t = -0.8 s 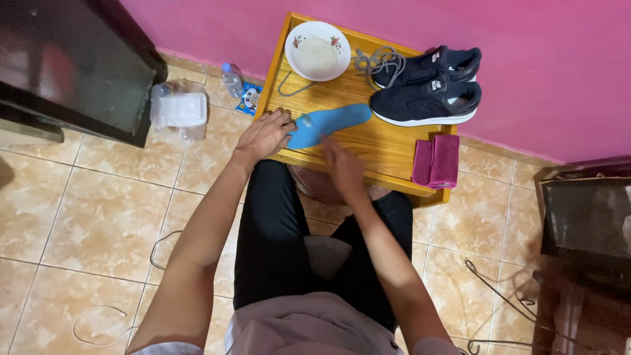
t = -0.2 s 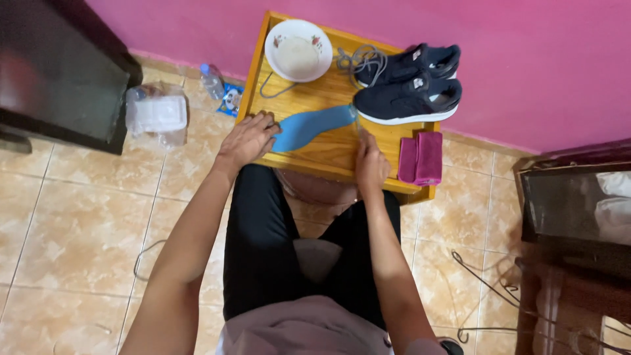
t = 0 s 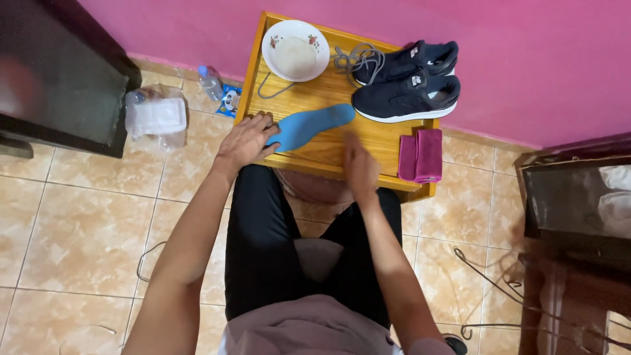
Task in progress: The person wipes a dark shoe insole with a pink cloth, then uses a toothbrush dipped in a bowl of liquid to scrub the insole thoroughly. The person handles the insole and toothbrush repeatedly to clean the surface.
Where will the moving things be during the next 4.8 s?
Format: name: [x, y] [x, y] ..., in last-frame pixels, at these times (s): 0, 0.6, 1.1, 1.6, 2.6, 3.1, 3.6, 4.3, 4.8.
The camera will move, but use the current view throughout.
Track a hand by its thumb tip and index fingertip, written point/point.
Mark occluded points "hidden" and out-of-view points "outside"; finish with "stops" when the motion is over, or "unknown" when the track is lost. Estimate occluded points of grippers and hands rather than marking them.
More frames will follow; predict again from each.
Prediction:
toothbrush: [348, 133] [303, 147] [301, 144] [294, 155] [323, 151] [305, 161] [347, 137] [357, 132] [337, 146]
left hand: [279, 145]/[273, 135] [282, 147]/[275, 123] [287, 123]/[296, 124] [306, 124]/[308, 122] [314, 125]/[308, 125] [312, 117]/[307, 119] [308, 118]/[301, 123] [304, 142]/[308, 119] [303, 142]/[309, 119]
right hand: [349, 146]/[349, 140] [306, 161]/[303, 150] [306, 157]/[303, 145] [295, 165]/[291, 156] [328, 165]/[328, 164] [315, 177]/[317, 182] [353, 151]/[349, 146] [362, 145]/[360, 136] [336, 153]/[336, 156]

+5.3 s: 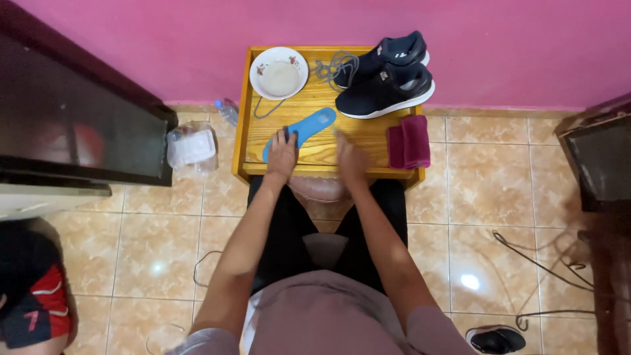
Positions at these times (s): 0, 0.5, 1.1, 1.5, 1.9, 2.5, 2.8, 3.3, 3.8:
blue and navy shoe insole: [301, 131] [302, 137] [308, 130] [298, 141] stops
toothbrush: [335, 133] [305, 153] [381, 194] [380, 188] [372, 187] [322, 156] [307, 163] [337, 146] [317, 163]
left hand: [296, 149]/[294, 134] [299, 163]/[295, 153] [290, 149]/[290, 143] [279, 139]/[285, 137] [282, 168]/[274, 153] [299, 180]/[294, 162] stops
right hand: [337, 139]/[335, 134] [312, 169]/[305, 153] [382, 208]/[385, 195] [384, 201]/[385, 192] [377, 202]/[379, 191] [328, 166]/[327, 158] [315, 172]/[310, 163] [339, 154]/[338, 149] [322, 172]/[321, 166]

